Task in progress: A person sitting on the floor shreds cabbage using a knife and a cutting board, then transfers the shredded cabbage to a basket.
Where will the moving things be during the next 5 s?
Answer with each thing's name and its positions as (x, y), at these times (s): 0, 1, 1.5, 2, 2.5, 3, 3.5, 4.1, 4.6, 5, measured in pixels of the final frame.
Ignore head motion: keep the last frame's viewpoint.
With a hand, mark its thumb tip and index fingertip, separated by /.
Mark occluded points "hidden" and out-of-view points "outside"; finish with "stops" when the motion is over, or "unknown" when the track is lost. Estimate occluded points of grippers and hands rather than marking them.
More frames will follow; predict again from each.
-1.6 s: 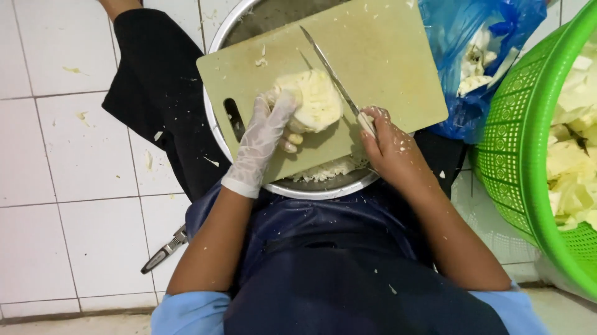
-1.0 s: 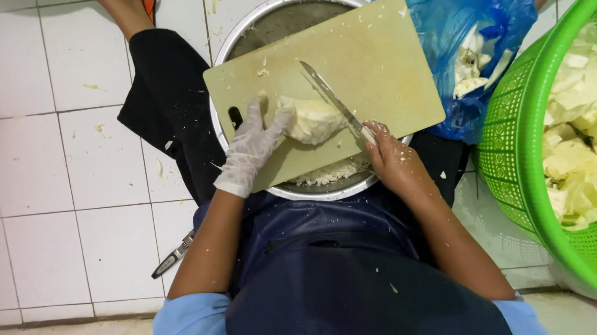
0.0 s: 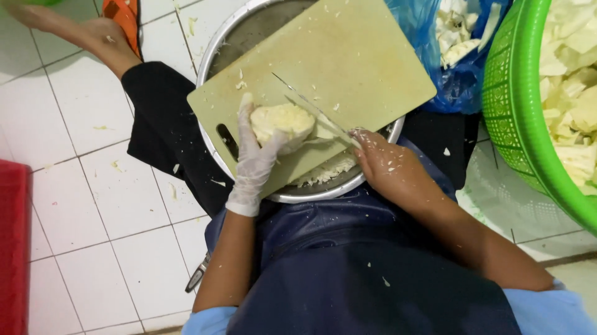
kitchen knife: (331, 122) (334, 145) (360, 145) (410, 174) (389, 167) (362, 157) (396, 140) (398, 152) (354, 126) (335, 147)
cabbage chunk: (283, 126) (286, 127) (261, 121) (261, 121) (261, 121) (261, 121) (261, 121) (261, 121) (274, 120) (289, 130)
small cabbage slice: hidden (326, 124) (328, 122) (328, 129) (326, 129) (326, 128) (325, 129) (327, 154) hidden hidden
left hand: (289, 132)/(248, 103) (303, 137)/(254, 105) (328, 157)/(319, 128) (332, 160)/(318, 131) (330, 165)/(316, 135) (324, 185)/(320, 149) (333, 175)/(323, 138) (321, 174)/(323, 150) (294, 136)/(240, 97) (308, 143)/(252, 111)
right hand: (355, 152)/(352, 132) (358, 172)/(362, 162) (377, 174)/(382, 160) (435, 210)/(433, 186) (419, 197)/(413, 175) (392, 184)/(393, 168) (427, 175)/(423, 152) (442, 168)/(426, 153) (379, 160)/(380, 138) (367, 177)/(371, 168)

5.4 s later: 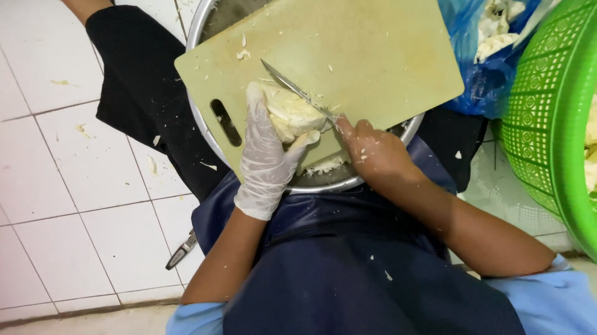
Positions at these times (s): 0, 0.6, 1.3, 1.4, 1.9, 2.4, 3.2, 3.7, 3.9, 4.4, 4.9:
kitchen knife: (317, 107) (326, 112) (318, 101) (320, 110) (317, 97) (314, 98) (319, 103) (312, 112) (310, 101) (308, 110) (307, 99)
left hand: (320, 136)/(259, 94) (321, 138)/(260, 100) (318, 146)/(259, 96) (309, 142)/(261, 99) (310, 147)/(261, 97) (311, 147)/(260, 102) (314, 140)/(259, 101) (312, 140)/(260, 103) (309, 140)/(261, 103) (309, 144)/(258, 100) (307, 146)/(257, 102)
right hand: (351, 140)/(342, 124) (356, 153)/(351, 135) (347, 139)/(343, 125) (353, 151)/(353, 143) (339, 132)/(340, 112) (337, 130)/(336, 110) (346, 140)/(345, 120) (348, 150)/(340, 125) (341, 136)/(332, 116) (338, 133)/(336, 118) (335, 129)/(329, 112)

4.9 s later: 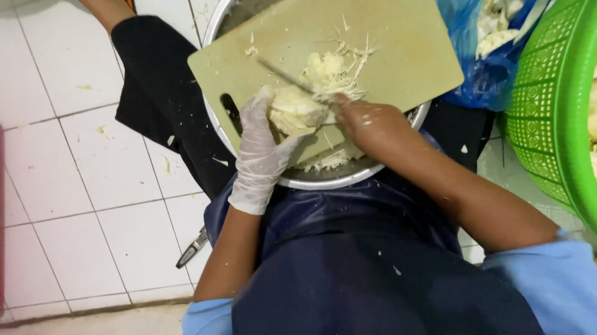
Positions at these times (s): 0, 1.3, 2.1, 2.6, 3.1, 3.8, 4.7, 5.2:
kitchen knife: (314, 93) (313, 98) (296, 101) (299, 97) (292, 97) (302, 110) (306, 109) (301, 105)
cabbage chunk: (296, 111) (292, 112) (290, 112) (288, 112) stops
left hand: (315, 137)/(268, 95) (308, 130)/(265, 105) (310, 129)/(265, 97) (306, 129)/(260, 94) (308, 133)/(264, 97) (298, 129)/(269, 106) (299, 130)/(269, 111) (296, 130)/(266, 115)
right hand: (342, 120)/(336, 106) (335, 126)/(334, 108) (337, 134)/(324, 113) (337, 124)/(321, 104) (328, 119)/(320, 106) (337, 141)/(331, 122) (331, 141)/(336, 120) (325, 139)/(329, 123)

